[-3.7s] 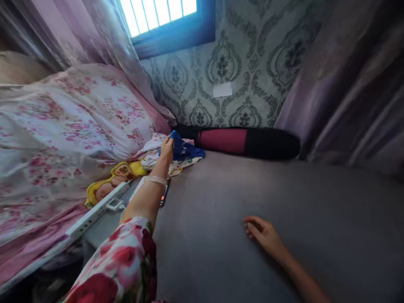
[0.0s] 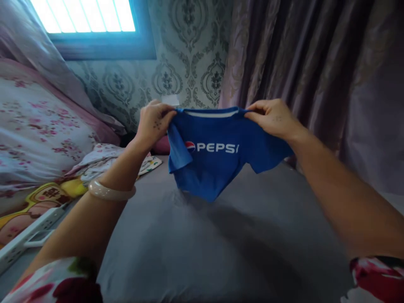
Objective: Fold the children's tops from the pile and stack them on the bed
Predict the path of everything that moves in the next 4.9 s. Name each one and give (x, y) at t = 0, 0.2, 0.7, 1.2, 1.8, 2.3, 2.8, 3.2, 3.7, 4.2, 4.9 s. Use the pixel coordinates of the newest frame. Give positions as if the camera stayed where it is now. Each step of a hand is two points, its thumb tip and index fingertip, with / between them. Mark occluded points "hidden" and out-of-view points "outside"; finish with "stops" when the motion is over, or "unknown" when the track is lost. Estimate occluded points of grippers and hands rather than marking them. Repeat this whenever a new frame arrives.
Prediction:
blue Pepsi T-shirt: (211, 153) (209, 156) (210, 143) (207, 157) (214, 159) (214, 153) (209, 160) (205, 208) (206, 222) (204, 210) (205, 205)
right hand: (242, 114)/(241, 116) (236, 114)/(236, 116) (238, 111)/(238, 115) (232, 119)/(233, 122) (238, 121)/(240, 124) (241, 112)/(238, 115) (257, 112)/(249, 113) (232, 142)/(229, 143) (224, 175)/(222, 175) (219, 167)/(218, 168) (213, 163)/(215, 165)

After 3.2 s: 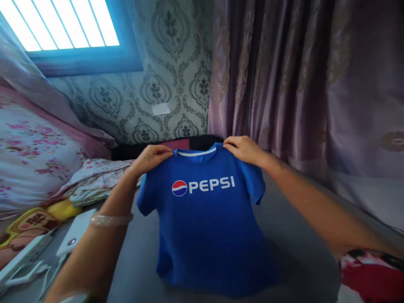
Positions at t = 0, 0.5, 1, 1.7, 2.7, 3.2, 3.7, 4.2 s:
blue Pepsi T-shirt: (205, 215) (208, 229) (205, 216) (205, 211) (204, 205) stops
left hand: (174, 154)/(174, 155) (186, 180)/(187, 179) (185, 171)/(185, 172) (188, 170)/(187, 172) (176, 174)/(173, 179) (169, 173)/(163, 177) (166, 176)/(166, 178) (167, 179)/(164, 180)
right hand: (224, 145)/(222, 146) (221, 178)/(219, 178) (215, 170)/(215, 171) (210, 167)/(211, 168) (225, 171)/(227, 171) (230, 166)/(231, 168) (233, 170)/(232, 171) (235, 170)/(236, 172)

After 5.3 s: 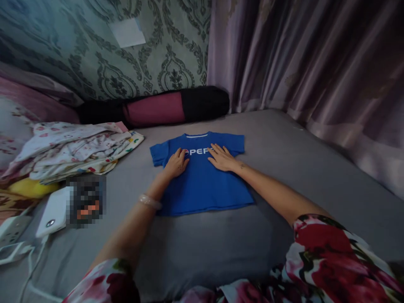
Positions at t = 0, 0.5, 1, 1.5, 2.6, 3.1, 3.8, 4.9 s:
left hand: (189, 159)/(186, 149) (168, 212)/(165, 192) (161, 212)/(160, 199) (158, 209)/(162, 198) (153, 212)/(158, 201) (149, 214)/(158, 209) (167, 197)/(164, 203) (201, 178)/(192, 167)
right hand: (208, 158)/(208, 148) (236, 210)/(228, 198) (253, 203)/(243, 190) (247, 195)/(244, 192) (255, 200)/(253, 204) (260, 202)/(253, 204) (239, 194)/(241, 202) (211, 162)/(215, 153)

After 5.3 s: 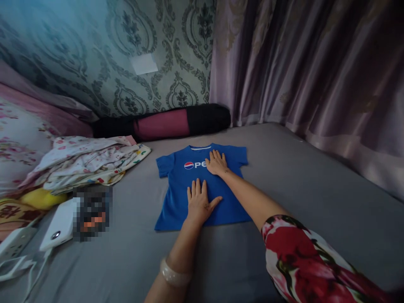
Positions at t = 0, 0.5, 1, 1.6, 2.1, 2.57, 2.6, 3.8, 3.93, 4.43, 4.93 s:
left hand: (220, 197)/(203, 181) (221, 197)/(205, 181) (210, 189)/(189, 179) (210, 191)/(189, 180) (207, 189)/(186, 181) (200, 188)/(185, 181) (200, 188)/(185, 181) (247, 163)/(241, 159) (252, 160)/(241, 157) unknown
right hand: (207, 159)/(211, 152) (207, 149)/(213, 144) (189, 162)/(188, 155) (181, 154)/(185, 148) (185, 157)/(187, 149) (213, 194)/(209, 181) (214, 197)/(211, 183) (246, 201)/(251, 206) (245, 201)/(248, 204) (244, 208)/(243, 202) (247, 207)/(241, 196)

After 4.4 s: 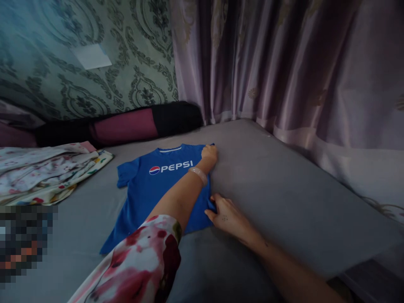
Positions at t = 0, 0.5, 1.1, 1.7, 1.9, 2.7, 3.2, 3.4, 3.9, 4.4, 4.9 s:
right hand: (207, 211)/(208, 205) (209, 210)/(206, 199) (198, 222)/(189, 221) (196, 223)/(188, 226) (196, 210)/(191, 212) (189, 210)/(187, 196) (190, 165)/(191, 157) (189, 157)/(190, 150) (189, 152)/(189, 146) (193, 151)/(190, 145) (194, 147)/(192, 144)

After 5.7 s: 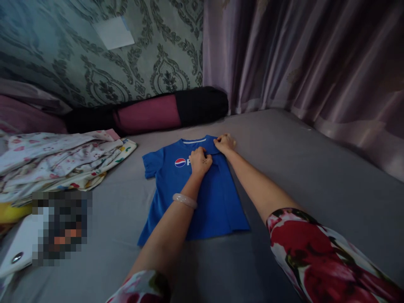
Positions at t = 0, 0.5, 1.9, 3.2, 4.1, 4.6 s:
blue Pepsi T-shirt: (193, 187) (194, 187) (193, 186) (192, 184) (202, 184) (203, 185)
right hand: (215, 139)/(216, 141) (214, 135)/(214, 134) (203, 147)/(212, 140) (156, 155)/(154, 157) (190, 150)/(190, 142) (187, 144)/(187, 141)

